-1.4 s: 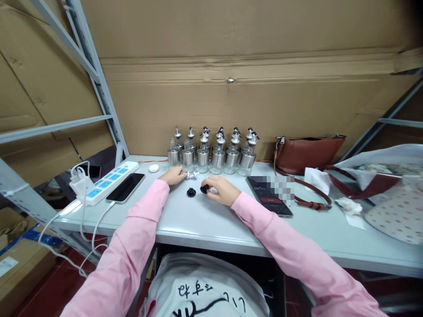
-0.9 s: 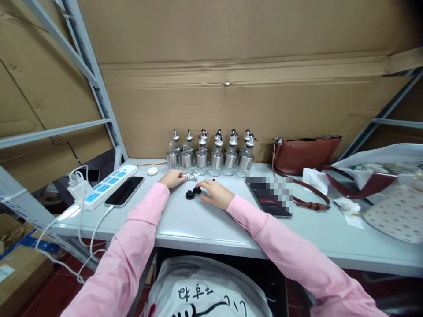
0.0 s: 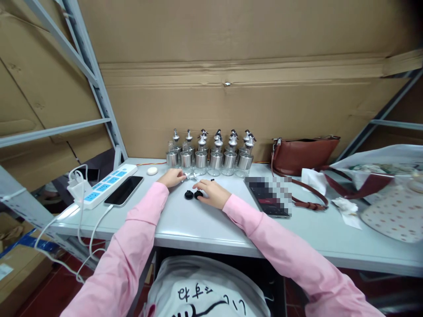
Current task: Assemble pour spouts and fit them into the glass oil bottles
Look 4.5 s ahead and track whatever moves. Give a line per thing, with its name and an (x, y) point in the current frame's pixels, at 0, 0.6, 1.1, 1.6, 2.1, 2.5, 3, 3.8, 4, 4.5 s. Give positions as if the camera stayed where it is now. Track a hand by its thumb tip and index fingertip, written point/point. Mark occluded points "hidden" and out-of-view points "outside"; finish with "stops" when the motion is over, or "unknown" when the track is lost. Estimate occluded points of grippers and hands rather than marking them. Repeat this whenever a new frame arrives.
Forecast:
glass oil bottle with steel sleeve: (201, 159) (201, 159) (201, 159) (194, 151) (227, 163) (220, 166) (221, 160) (206, 160) stops
silver pour spout with black lever: (202, 139) (202, 139) (202, 139) (195, 131) (220, 141) (212, 133) (211, 140) (199, 145) (199, 146) (205, 148)
left hand: (186, 176)/(182, 179) (180, 165)/(180, 166) (200, 150)/(198, 140) (201, 136)/(193, 122) (239, 139)/(228, 130) (229, 133)/(230, 131) (224, 151)/(225, 138) (204, 151)/(204, 147) (204, 152)/(205, 146) (212, 151)/(205, 144)
right hand: (199, 196)/(192, 190) (211, 181)/(204, 181) (221, 170)/(217, 167) (219, 167)/(219, 161) (215, 172)/(225, 154) (210, 178)/(219, 160) (210, 172)/(219, 157) (221, 164)/(225, 154) (219, 165)/(221, 156) (223, 164)/(221, 156)

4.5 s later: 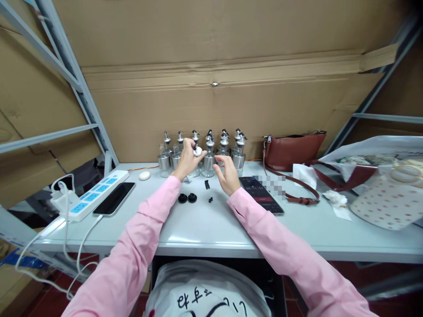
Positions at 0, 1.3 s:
silver pour spout with black lever: (197, 150) (197, 175)
left hand: (204, 153)/(196, 146) (198, 179)/(197, 180)
right hand: (215, 165)/(213, 158) (254, 153)/(251, 150)

